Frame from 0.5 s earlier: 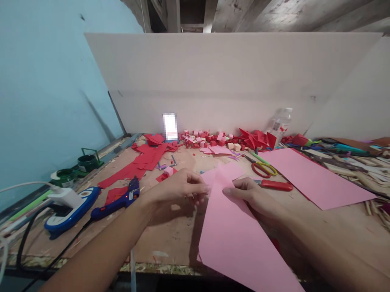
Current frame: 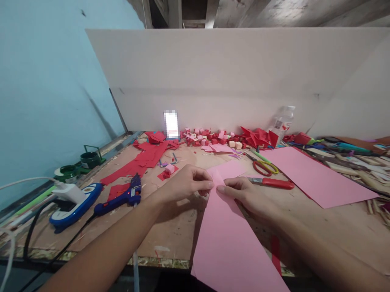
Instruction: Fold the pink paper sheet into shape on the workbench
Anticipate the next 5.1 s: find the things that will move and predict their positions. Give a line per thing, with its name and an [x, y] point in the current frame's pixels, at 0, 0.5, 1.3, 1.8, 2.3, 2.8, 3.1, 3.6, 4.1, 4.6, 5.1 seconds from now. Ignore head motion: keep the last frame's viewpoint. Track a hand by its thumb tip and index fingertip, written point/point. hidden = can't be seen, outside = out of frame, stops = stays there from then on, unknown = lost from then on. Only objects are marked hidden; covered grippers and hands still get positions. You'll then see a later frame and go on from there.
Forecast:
pink paper sheet with creases: [230, 242] [236, 248] [251, 253] [248, 254] [248, 255] [236, 227] [237, 222] [237, 225] [237, 226] [236, 229] [240, 221]
left hand: [214, 188]/[212, 193] [215, 185]/[213, 191] [209, 180]/[202, 190] [213, 184]/[210, 191] [207, 173]/[204, 176] [220, 189]/[212, 199] [211, 184]/[211, 189] [213, 189]/[211, 194] [211, 189]/[213, 195] [206, 193]/[207, 195] [216, 188]/[212, 194]
right hand: [215, 188]/[231, 198] [214, 191]/[235, 200] [219, 196]/[237, 204] [217, 198]/[236, 204] [218, 196]/[238, 203] [223, 179]/[225, 190] [222, 182]/[225, 192] [220, 185]/[222, 194] [220, 185]/[223, 195] [219, 186]/[227, 198] [224, 182]/[224, 190]

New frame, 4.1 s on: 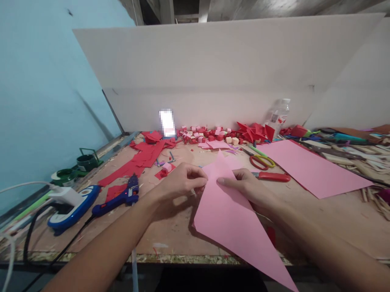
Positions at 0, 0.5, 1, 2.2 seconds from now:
pink paper sheet with creases: [232, 221] [231, 223] [235, 215] [244, 195]
left hand: [206, 186]/[208, 191] [202, 189]/[203, 191] [211, 184]/[207, 190] [206, 172]/[207, 179]
right hand: [214, 181]/[218, 190] [214, 182]/[222, 194] [218, 178]/[219, 186] [233, 162]/[235, 166]

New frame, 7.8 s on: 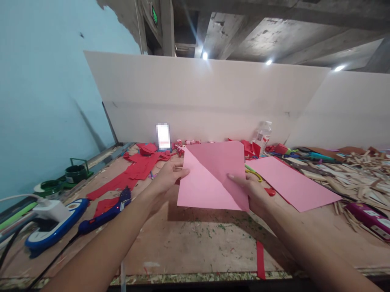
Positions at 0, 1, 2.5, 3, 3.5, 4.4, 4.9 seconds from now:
pink paper sheet with creases: [213, 176] [213, 191] [216, 263] [217, 267] [215, 275] [219, 284] [203, 257]
left hand: [195, 170]/[195, 166] [196, 171]/[195, 158] [205, 223]/[203, 247] [198, 220]/[199, 249] [197, 225]/[199, 255] [207, 238]/[206, 245] [187, 196]/[180, 215]
right hand: [226, 176]/[228, 176] [219, 176]/[212, 175] unknown

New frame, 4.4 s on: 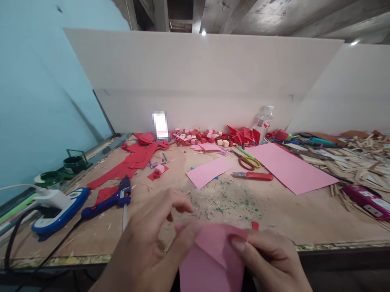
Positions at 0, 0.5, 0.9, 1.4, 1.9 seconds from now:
pink paper sheet with creases: [212, 260] [196, 237] [174, 190] [213, 192] [210, 201]
left hand: [201, 220]/[200, 226] [180, 182]/[174, 200] [166, 150]/[160, 162] [191, 141]/[181, 129] [203, 194]/[198, 208]

